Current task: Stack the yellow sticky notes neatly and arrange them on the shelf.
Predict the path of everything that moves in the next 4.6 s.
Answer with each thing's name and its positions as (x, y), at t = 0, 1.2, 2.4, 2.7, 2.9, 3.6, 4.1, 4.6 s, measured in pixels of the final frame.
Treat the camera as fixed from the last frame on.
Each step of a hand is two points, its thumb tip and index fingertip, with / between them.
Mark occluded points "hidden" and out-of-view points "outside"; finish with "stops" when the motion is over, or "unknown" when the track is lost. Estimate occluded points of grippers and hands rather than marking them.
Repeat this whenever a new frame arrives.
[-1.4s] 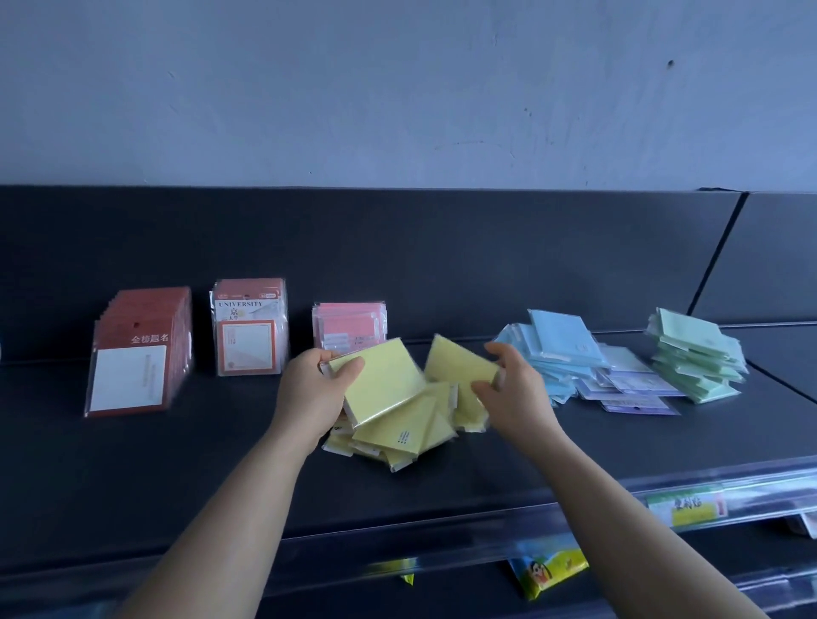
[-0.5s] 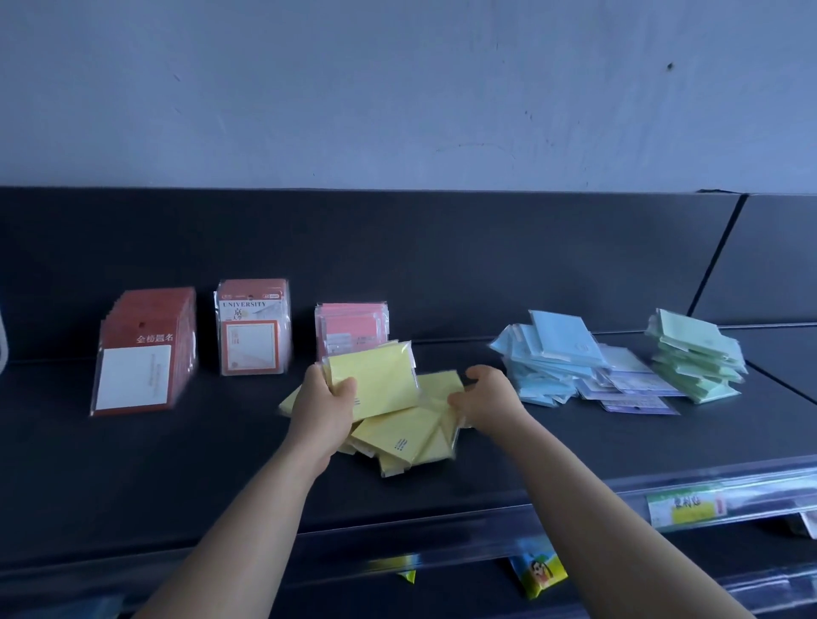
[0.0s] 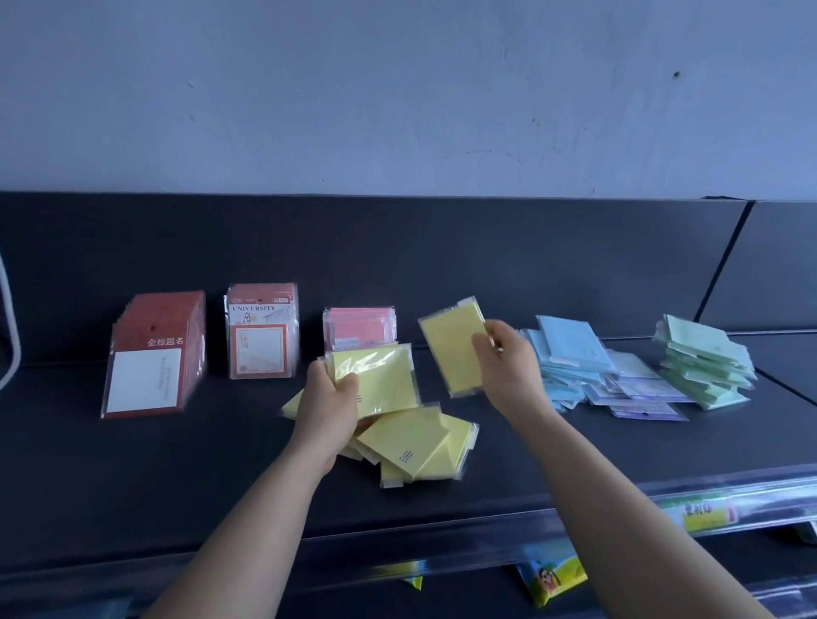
yellow sticky note bundle: (373, 380) (461, 340) (451, 332) (452, 337) (451, 339) (451, 327) (453, 326) (450, 313)
wide yellow sticky note pack: (375, 382) (462, 342) (451, 336) (452, 342) (452, 344) (452, 329) stops
wide yellow sticky note pack: (456, 347) (464, 345) (453, 341) (454, 351) (454, 353) (453, 331) stops
yellow sticky note pack with printed mark: (405, 439) (405, 439) (405, 439) (405, 439) (405, 439) (405, 439) (405, 439) (428, 445)
left hand: (349, 371)/(348, 368) (434, 342)/(424, 338) (430, 333)/(419, 322) (423, 367)/(431, 357) (420, 384)/(424, 382) (428, 347)/(421, 325) (438, 347)/(421, 321) (433, 459)/(402, 415)
right hand: (481, 337)/(471, 345) (492, 352)/(484, 334) (469, 358)/(478, 337) (468, 369)/(492, 335) (471, 373)/(491, 340) (476, 345)/(483, 315) (469, 360)/(489, 323) (449, 425)/(451, 398)

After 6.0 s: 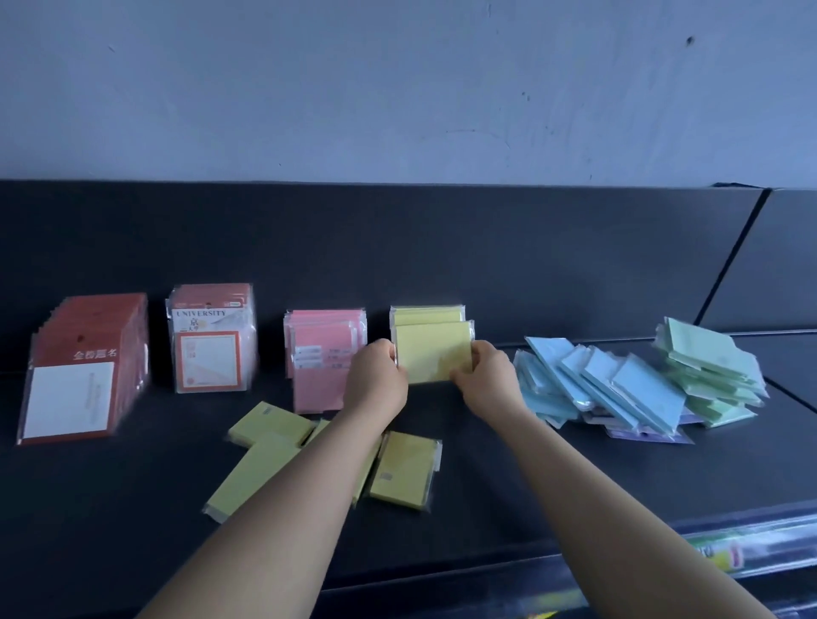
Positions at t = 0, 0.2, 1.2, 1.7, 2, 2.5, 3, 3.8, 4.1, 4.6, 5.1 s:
square yellow sticky note pack: (253, 477) (253, 477) (253, 477) (205, 543) (154, 530) (262, 464) (430, 363) (431, 346) (431, 346) (431, 346) hidden
square yellow sticky note pack: (360, 466) (360, 466) (360, 466) (327, 470) (330, 459) (312, 451) (435, 369) (434, 351) stops
small yellow sticky note pack: (405, 470) (405, 470) (405, 470) (405, 470) (405, 470) (405, 470) (405, 470) (405, 470) (405, 470) (401, 495) (393, 464)
left hand: (390, 367)/(393, 368) (392, 359)/(393, 362) (388, 366)/(371, 344) (285, 512)/(258, 480) (206, 493)/(214, 440) (301, 445)/(297, 421) (406, 356)/(408, 336) (409, 360)/(395, 346) (422, 414)/(404, 370) (400, 487)/(391, 430) (282, 446)/(243, 434)
right hand: (461, 371)/(460, 359) (460, 365)/(459, 358) (422, 394)/(453, 355) (326, 500)/(354, 415) (352, 428)/(361, 420) (341, 422)/(352, 417) (448, 384)/(452, 367) (458, 374)/(461, 349) (450, 382)/(462, 352) (396, 502)/(401, 456) (392, 480)/(390, 432)

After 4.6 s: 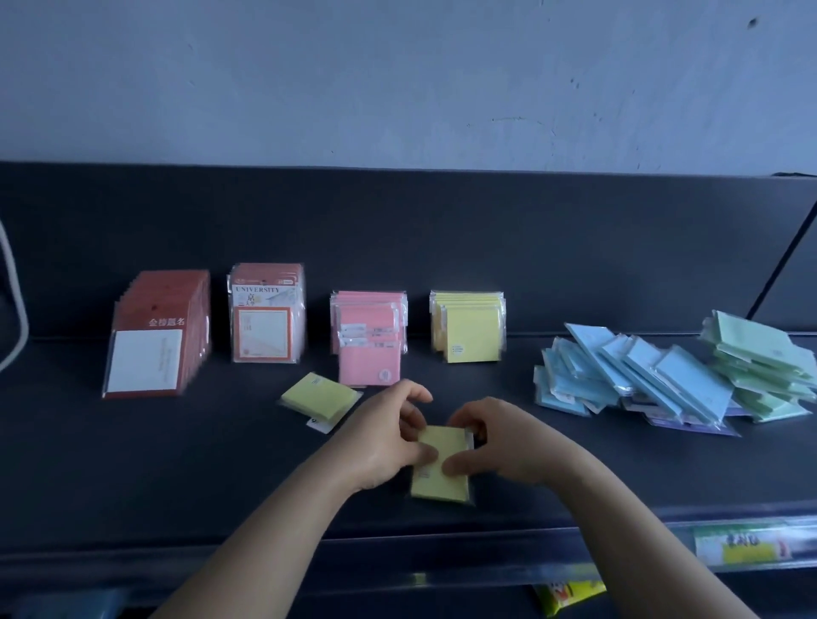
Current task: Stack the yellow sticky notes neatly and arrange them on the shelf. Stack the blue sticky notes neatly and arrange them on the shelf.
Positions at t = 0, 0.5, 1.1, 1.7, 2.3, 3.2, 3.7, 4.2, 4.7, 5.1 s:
small yellow sticky note pack: (442, 463) (436, 433) (460, 409) (473, 414) (472, 353) (472, 351) stops
small yellow sticky note pack: (320, 398) (325, 405) (404, 409) (461, 405) (471, 342) (470, 338) (465, 329) stops
wide blue sticky note pack: (693, 382) (693, 382) (693, 382) (693, 382) (693, 382) (693, 382) (693, 382) (683, 383) (632, 410) (601, 423)
wide blue sticky note pack: hidden hidden hidden hidden hidden hidden hidden (664, 371) (676, 368) (697, 383)
left hand: (443, 453)/(435, 401) (332, 412)/(296, 399) (398, 381)/(413, 378) (463, 416)/(452, 372) (453, 362)/(445, 337) (454, 351)/(443, 335) (531, 342)/(523, 327) (655, 400)/(652, 419) (606, 398)/(610, 397) (565, 396)/(562, 392)
right hand: (440, 466)/(442, 426) (435, 446)/(434, 402) (460, 406)/(448, 381) (478, 413)/(480, 359) (495, 362)/(501, 326) (490, 356)/(499, 333) (619, 347)/(629, 310) (689, 415)/(683, 377) (691, 407)/(689, 364) (720, 388)/(727, 370)

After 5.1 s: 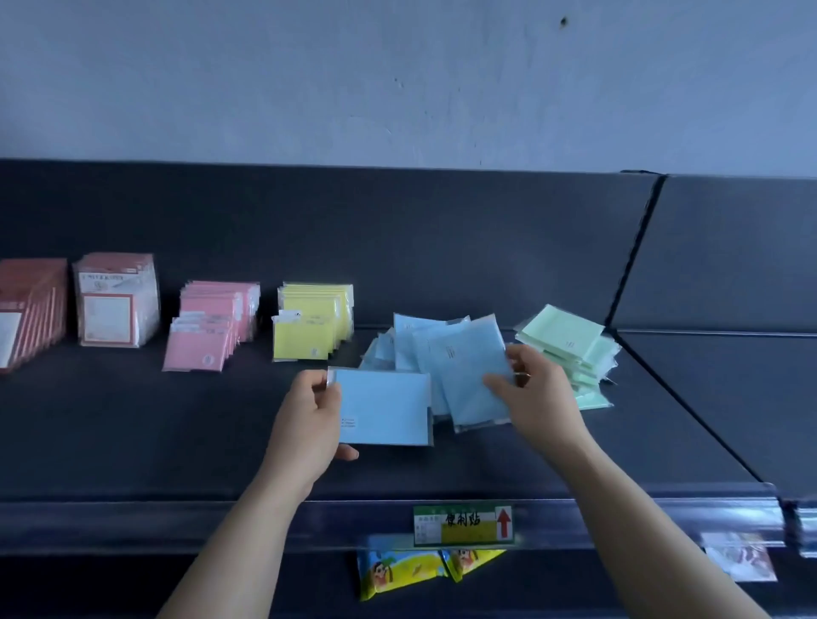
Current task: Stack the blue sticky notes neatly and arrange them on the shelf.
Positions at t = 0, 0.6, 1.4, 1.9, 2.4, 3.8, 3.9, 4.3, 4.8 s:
wide blue sticky note pack: (380, 407) (372, 415) (346, 417) (308, 407) (257, 381) (272, 338) (273, 335) (287, 333) (333, 311)
wide blue sticky note pack: (466, 370) (378, 416) (366, 410) (324, 399) (278, 372) (280, 336) (280, 332) (293, 330) (340, 311)
wide blue sticky note pack: (414, 338) (414, 338) (422, 345) (419, 344) (414, 380) (288, 335) (288, 331) (301, 328) (349, 312)
thick blue sticky note pack: hidden (463, 401) hidden hidden (401, 448) stops
small blue sticky note pack: hidden hidden hidden hidden hidden (392, 362) (388, 373) (393, 386) (397, 387)
purple sticky note packs: (464, 409) (464, 409) (464, 409) (464, 409) (464, 409) (464, 409) (464, 409) (464, 409) (477, 370)
left hand: (332, 379)/(339, 376) (352, 397)/(352, 389) (341, 392)/(337, 389) (291, 381)/(298, 377) (239, 358)/(246, 355) (250, 326)/(248, 326) (251, 324)/(249, 324) (268, 323)/(264, 320) (313, 303)/(311, 298)
right hand: (488, 375)/(487, 357) (448, 385)/(490, 345) (417, 352)/(425, 328) (421, 353)/(431, 328) (419, 379)/(421, 379) (364, 339)/(378, 350) (361, 347)/(372, 353) (369, 350)/(375, 365) (419, 344)/(417, 344)

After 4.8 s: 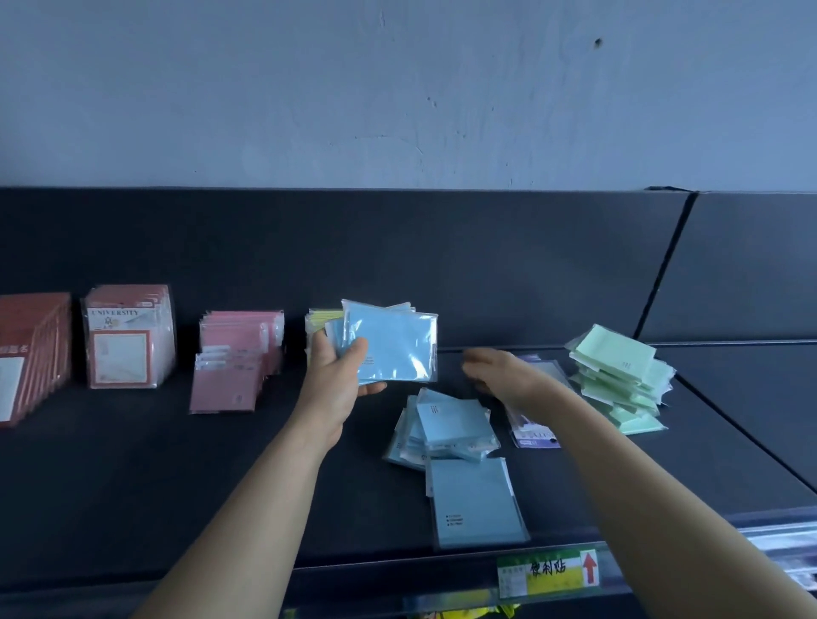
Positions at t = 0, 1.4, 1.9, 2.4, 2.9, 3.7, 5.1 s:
wide blue sticky note pack: (377, 345) (436, 339) (437, 339) (437, 339) (437, 339) (437, 339) hidden
wide blue sticky note pack: (384, 343) (437, 341) (437, 340) (437, 340) (437, 340) (437, 340) hidden
wide blue sticky note pack: (391, 343) (438, 344) (438, 343) (438, 343) (438, 343) (438, 343) hidden
small blue sticky note pack: (453, 421) (453, 421) (453, 421) (377, 411) (351, 470) stops
square blue sticky note pack: hidden (434, 401) (434, 401) (441, 425) (425, 442) (378, 428) (439, 348)
square blue sticky note pack: hidden hidden hidden hidden hidden (456, 419) (441, 352)
left hand: (358, 337)/(353, 331) (409, 346)/(415, 340) (441, 368)/(420, 339) (379, 424)/(359, 395) (406, 432)/(404, 419) (359, 435)/(365, 407) (414, 357)/(413, 341)
right hand: (463, 372)/(456, 371) (477, 354)/(463, 346) (471, 370)/(469, 351) (468, 441)/(468, 401) (459, 437)/(453, 413) (477, 434)/(477, 430) (464, 358)/(466, 353)

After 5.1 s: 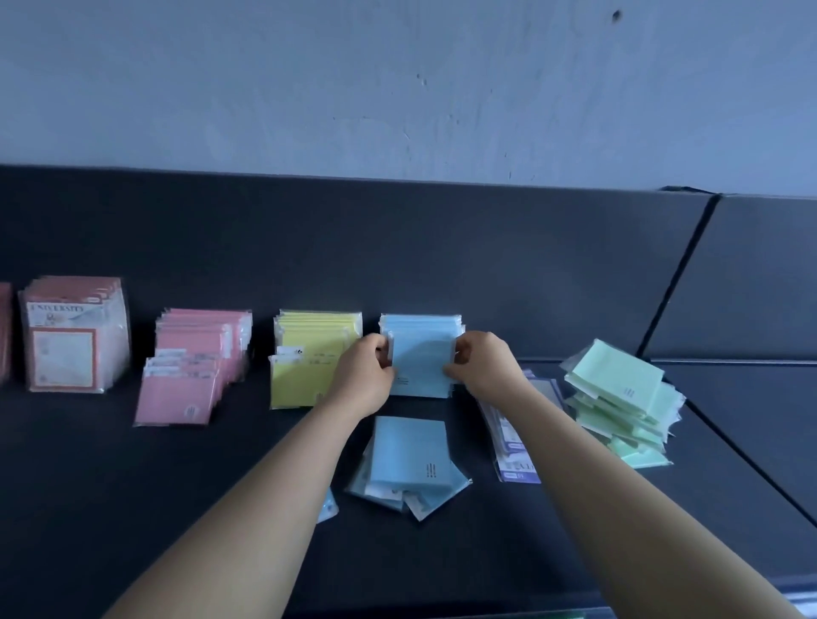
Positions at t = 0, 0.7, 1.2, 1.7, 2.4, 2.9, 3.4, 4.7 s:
thick blue sticky note pack: (411, 452) (411, 452) (418, 443) (478, 426) (451, 423) (477, 419) (438, 430) (409, 378)
small blue sticky note pack: (325, 507) (325, 507) (325, 507) (325, 507) (282, 480) (357, 428) (351, 440) (340, 452)
left hand: (394, 367)/(394, 349) (391, 377)/(375, 349) (401, 445)/(384, 395) (403, 483)/(388, 451) (299, 510)/(282, 450) (358, 431)/(348, 430) (367, 469)/(343, 444) (335, 433)/(319, 453)
right hand: (450, 370)/(452, 364) (457, 382)/(465, 355) (424, 446)/(426, 430) (492, 435)/(504, 439) (464, 428)/(467, 430) (491, 424)/(488, 423) (454, 434)/(445, 430) (419, 431)/(441, 424)

